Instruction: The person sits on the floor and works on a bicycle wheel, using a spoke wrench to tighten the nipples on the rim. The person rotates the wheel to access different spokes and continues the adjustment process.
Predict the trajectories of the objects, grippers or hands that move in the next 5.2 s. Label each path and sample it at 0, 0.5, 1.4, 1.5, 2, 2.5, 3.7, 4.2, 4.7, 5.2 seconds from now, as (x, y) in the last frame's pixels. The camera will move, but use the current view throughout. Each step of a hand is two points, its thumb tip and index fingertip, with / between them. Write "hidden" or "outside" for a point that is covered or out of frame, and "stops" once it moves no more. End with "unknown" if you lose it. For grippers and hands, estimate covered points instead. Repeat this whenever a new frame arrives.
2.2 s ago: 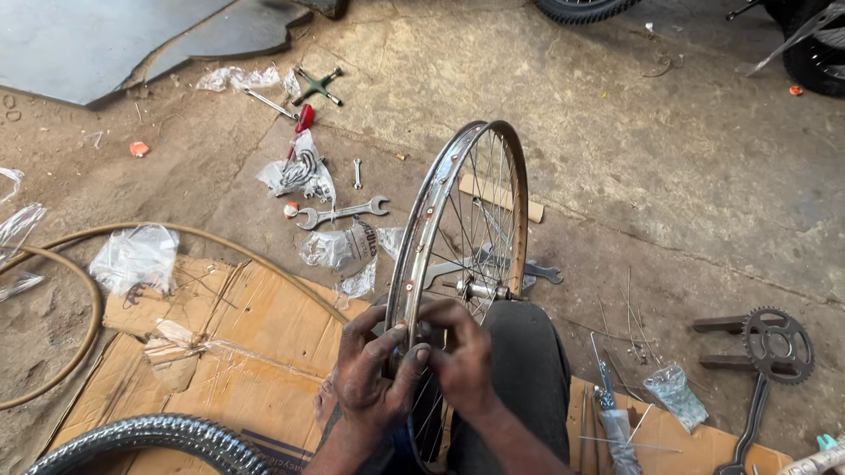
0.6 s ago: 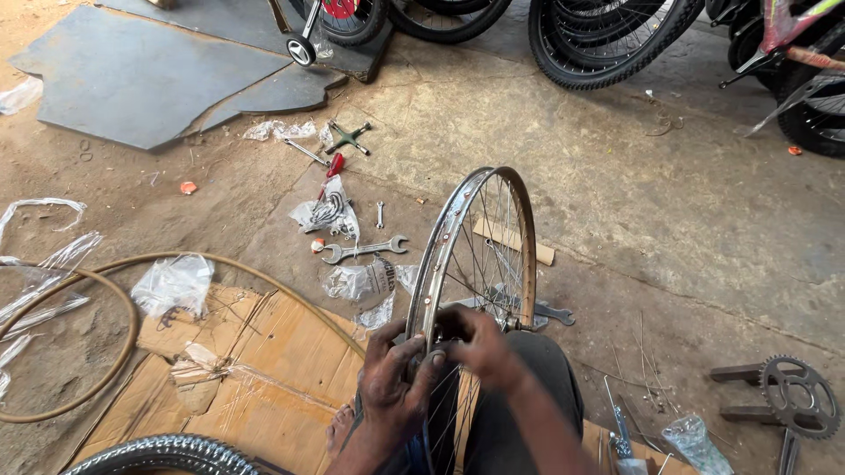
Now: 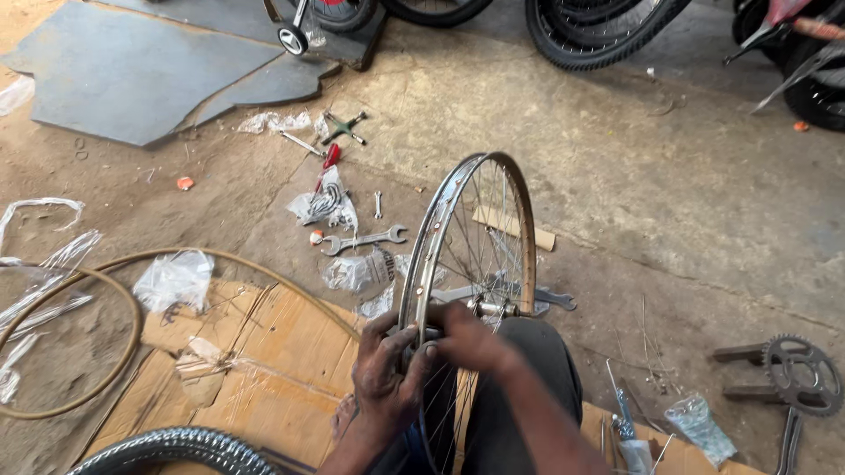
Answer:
left hand: (430, 349)/(414, 330) (405, 333)/(410, 314) (410, 335)/(412, 307) (407, 333)/(411, 308) (388, 332)/(393, 306) (381, 324)/(395, 309) (405, 333)/(407, 310) (401, 331)/(400, 303) stops
right hand: (427, 356)/(414, 334) (425, 354)/(429, 331) (418, 343)/(429, 329) (419, 349)/(429, 340) (428, 330)/(410, 318) (420, 322)/(434, 328) (416, 339)/(432, 343) (424, 357)/(415, 331) (413, 336)/(413, 317) (426, 345)/(418, 329)

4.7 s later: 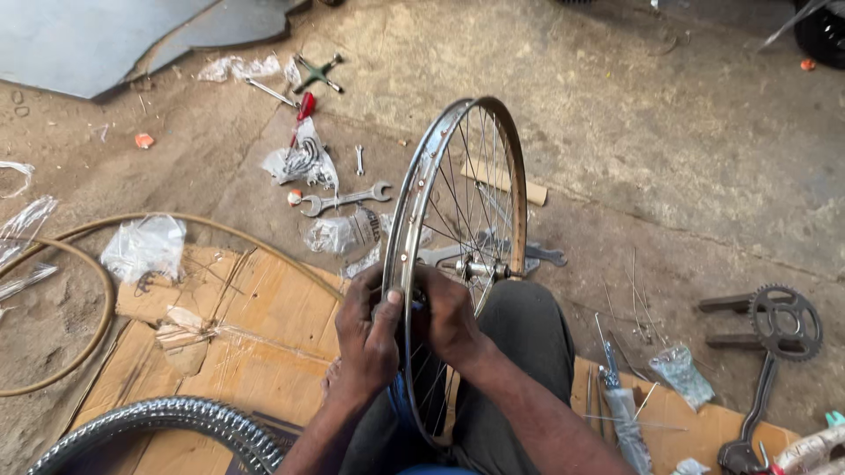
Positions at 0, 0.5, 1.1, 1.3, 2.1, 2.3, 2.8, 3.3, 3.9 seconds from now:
spoked metal bicycle wheel: (459, 267) (461, 262) (459, 260) (455, 262) (460, 262) (462, 249) (462, 234) stops
small metal spoke wrench: (417, 302) (427, 292) (430, 283) (433, 287) (440, 291) (439, 300) (435, 323) (433, 283) (440, 286)
left hand: (392, 291)/(388, 264) (398, 289)/(394, 262) (383, 289)/(390, 266) (374, 284)/(387, 265) (414, 248)/(414, 233) (416, 260)/(414, 242) (409, 272)/(416, 257) (408, 265)/(413, 249) (412, 264)/(415, 239)
right hand: (407, 295)/(408, 276) (421, 304)/(413, 288) (433, 288)/(419, 277) (424, 298)/(420, 268) (440, 300)/(428, 285) (434, 318)/(424, 294) (422, 323)/(425, 300) (429, 294)/(427, 274) (426, 294)/(428, 269)

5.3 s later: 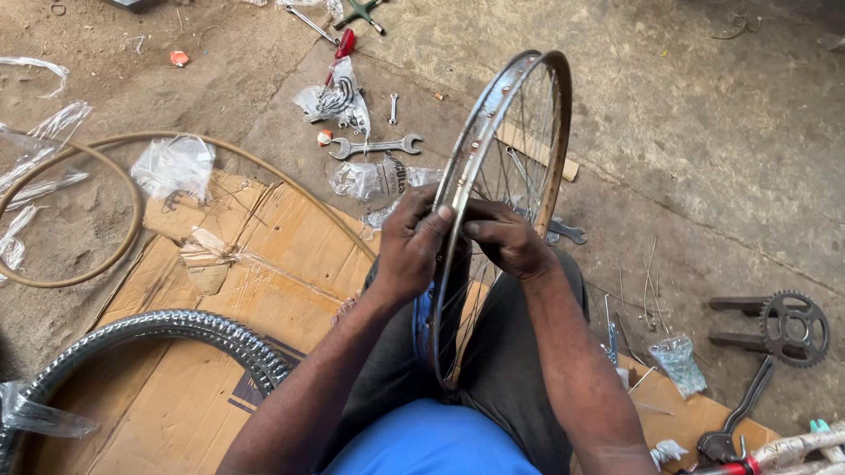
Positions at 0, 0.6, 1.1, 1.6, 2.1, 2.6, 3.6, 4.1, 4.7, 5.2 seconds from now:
left hand: (446, 210)/(453, 195) (442, 211)/(445, 189) (440, 220)/(444, 194) (418, 209)/(433, 193) (418, 207)/(429, 190) (447, 213)/(438, 190) (446, 219)/(438, 195) (445, 220)/(440, 199) (440, 221)/(442, 206) (433, 236)/(435, 219)
right hand: (471, 230)/(442, 213) (458, 241)/(458, 215) (463, 248)/(439, 225) (443, 224)/(449, 220) (466, 246)/(457, 224) (446, 234)/(443, 220) (474, 225)/(460, 219) (457, 247)/(445, 215) (439, 233)/(453, 228) (454, 261)/(437, 244)

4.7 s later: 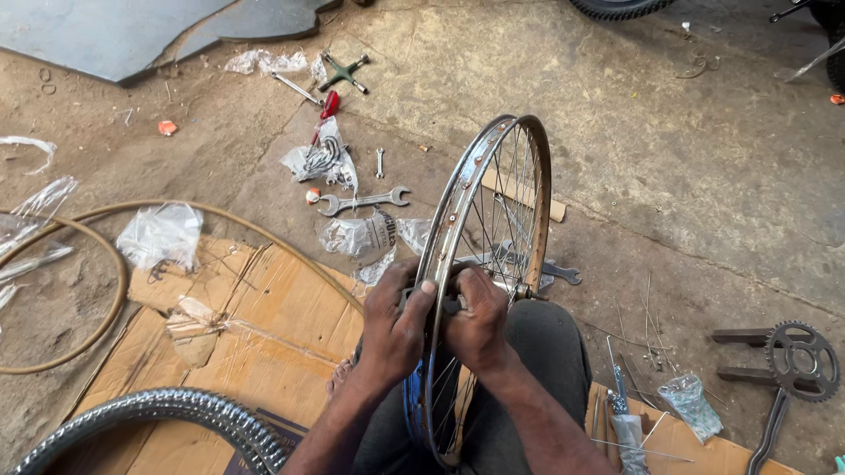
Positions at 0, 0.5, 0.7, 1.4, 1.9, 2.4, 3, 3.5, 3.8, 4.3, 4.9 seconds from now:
small metal spoke wrench: (456, 302) (452, 290) (451, 285) (447, 268) (442, 258) (440, 267) (439, 258) stops
left hand: (426, 282)/(428, 265) (420, 300)/(422, 280) (433, 250)/(433, 231) (423, 249)/(427, 235) (422, 247)/(424, 222) (419, 244)/(421, 220) (418, 243)/(422, 220) (419, 240)/(420, 214) (420, 241)/(420, 215) (395, 229)/(408, 216) (419, 240)/(411, 218)
right hand: (427, 291)/(441, 286) (444, 319)/(426, 301) (439, 334)/(428, 313) (440, 271)/(443, 251) (439, 261)/(442, 246) (431, 277)/(440, 250) (436, 266)/(441, 248) (440, 257)/(437, 234) (429, 255)/(441, 241) (439, 265)/(431, 243) (434, 243)/(452, 223)

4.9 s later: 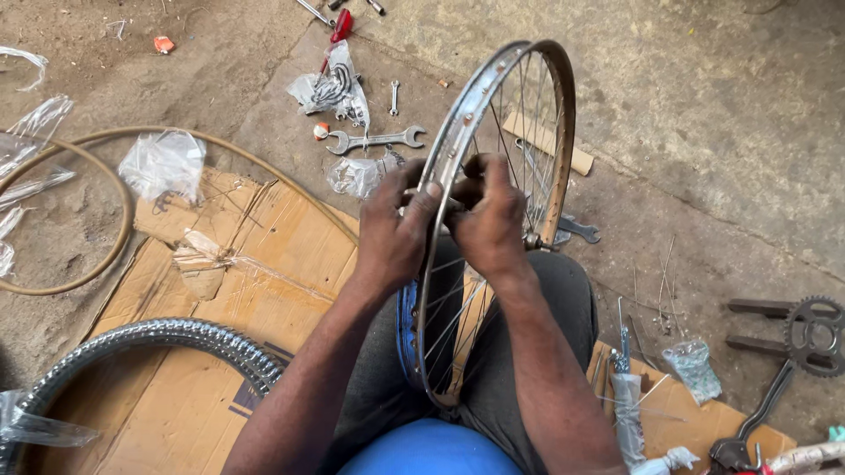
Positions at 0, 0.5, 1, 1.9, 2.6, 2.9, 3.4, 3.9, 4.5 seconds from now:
small metal spoke wrench: (456, 203) (447, 212) (447, 216) (448, 208) (451, 212) (450, 207) (438, 241) (425, 278) (452, 267)
left hand: (432, 187)/(425, 163) (428, 182)/(423, 159) (393, 176)/(407, 162) (425, 186)/(419, 168) (404, 178)/(417, 170) (402, 181)/(411, 169) (426, 216)/(428, 188) (389, 289)/(394, 264) (430, 198)/(431, 194)
right hand: (448, 192)/(469, 170) (450, 210)/(427, 183) (438, 217)/(444, 207) (431, 212)/(431, 191) (457, 214)/(450, 202) (438, 198)/(437, 191) (460, 224)/(433, 219) (405, 288)/(419, 269) (448, 276)/(455, 265)

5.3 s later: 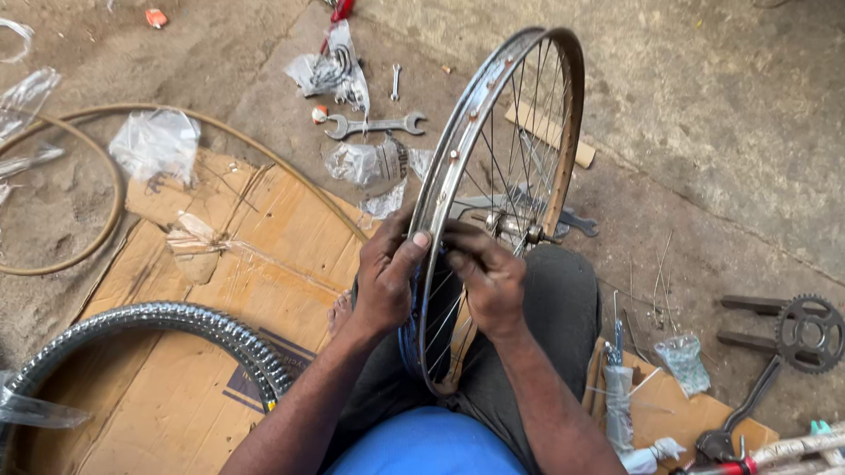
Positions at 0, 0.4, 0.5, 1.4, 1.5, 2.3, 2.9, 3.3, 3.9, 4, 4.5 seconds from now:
small metal spoke wrench: (445, 249) (447, 252) (445, 244) (448, 250) (441, 253) (437, 245) (439, 236) (438, 245) (426, 244) (429, 236) (438, 240)
left hand: (419, 238)/(424, 208) (420, 240)/(428, 213) (418, 240)/(428, 214) (414, 235)/(413, 202) (415, 237)/(415, 207) (407, 236)/(411, 205) (395, 222)/(401, 201) (416, 227)/(413, 199) (406, 230)/(412, 205) (404, 228)/(410, 202) (383, 224)/(399, 205)
right hand: (453, 254)/(443, 238) (437, 261)/(442, 243) (429, 255)/(438, 235) (432, 257)/(428, 237) (433, 264)/(444, 241) (424, 246)/(424, 224) (439, 242)/(441, 221) (423, 259)/(411, 226) (430, 254)/(427, 232) (419, 247)/(423, 226) (437, 250)/(413, 230)

